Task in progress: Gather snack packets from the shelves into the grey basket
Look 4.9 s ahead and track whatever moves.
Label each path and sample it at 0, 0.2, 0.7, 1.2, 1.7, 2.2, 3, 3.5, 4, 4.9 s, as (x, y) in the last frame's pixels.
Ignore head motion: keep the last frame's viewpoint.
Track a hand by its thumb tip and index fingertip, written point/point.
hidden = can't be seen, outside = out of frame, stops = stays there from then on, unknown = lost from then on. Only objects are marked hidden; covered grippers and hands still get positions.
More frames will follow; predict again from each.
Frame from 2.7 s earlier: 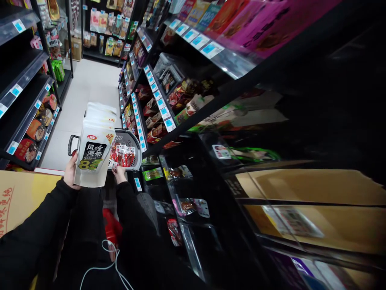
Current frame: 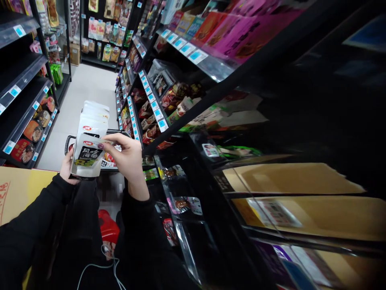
white kelp snack packet: (89, 153) (90, 155) (104, 134) (154, 151) hidden hidden hidden hidden hidden hidden
white kelp snack packet: hidden hidden (86, 135) (90, 146) (90, 145) (91, 146) (91, 147) (101, 134) (125, 145) (124, 147)
right hand: (99, 143)/(98, 143) (101, 147)/(101, 144) (114, 127)/(114, 129) (149, 133)/(156, 134) unknown

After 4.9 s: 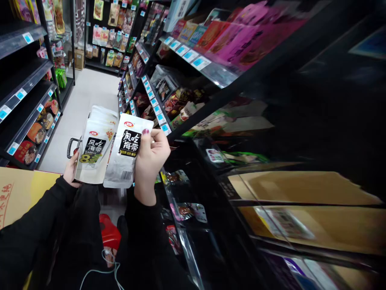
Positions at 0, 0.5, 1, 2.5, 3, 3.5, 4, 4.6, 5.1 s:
white kelp snack packet: (128, 151) (124, 160) hidden hidden hidden hidden hidden hidden hidden
white kelp snack packet: (94, 149) (95, 149) (94, 149) (148, 153) (150, 154) (128, 153) hidden hidden hidden
white kelp snack packet: hidden hidden hidden (97, 150) (97, 149) (95, 147) (95, 147) (96, 152) (126, 134)
right hand: (144, 128)/(142, 138) (131, 157)/(130, 161) (121, 156)/(120, 160) (147, 128)/(142, 134) (142, 128)/(134, 139) (140, 148)/(141, 153) unknown

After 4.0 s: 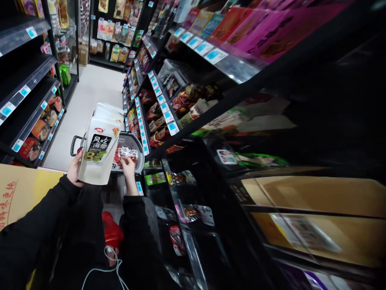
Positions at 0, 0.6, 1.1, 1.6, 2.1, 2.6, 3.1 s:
white kelp snack packet: (99, 146) (99, 151) (132, 133) (172, 160) (150, 149) hidden hidden

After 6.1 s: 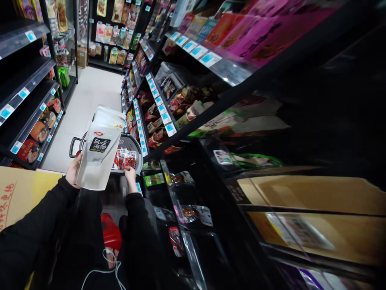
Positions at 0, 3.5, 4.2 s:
right hand: (124, 158)/(124, 161) (126, 146)/(128, 140) (114, 146)/(121, 145)

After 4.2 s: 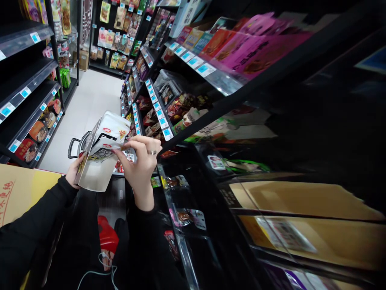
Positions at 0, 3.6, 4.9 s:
white kelp snack packet: (107, 135) (121, 137) (140, 162)
white kelp snack packet: hidden (101, 135) (103, 143)
right hand: (115, 147)/(122, 146) (154, 123)/(147, 128) (171, 132)/(165, 139)

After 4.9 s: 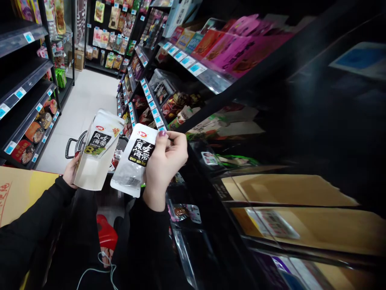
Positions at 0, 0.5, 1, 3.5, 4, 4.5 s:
white kelp snack packet: (136, 160) (122, 158) hidden hidden hidden hidden
white kelp snack packet: (100, 143) (99, 142) (99, 143) (137, 153) hidden hidden
right hand: (164, 130)/(159, 137) (129, 156)/(130, 159) (125, 140)/(129, 133) (155, 141)/(157, 146) (132, 146)/(131, 146) (113, 134)/(117, 129)

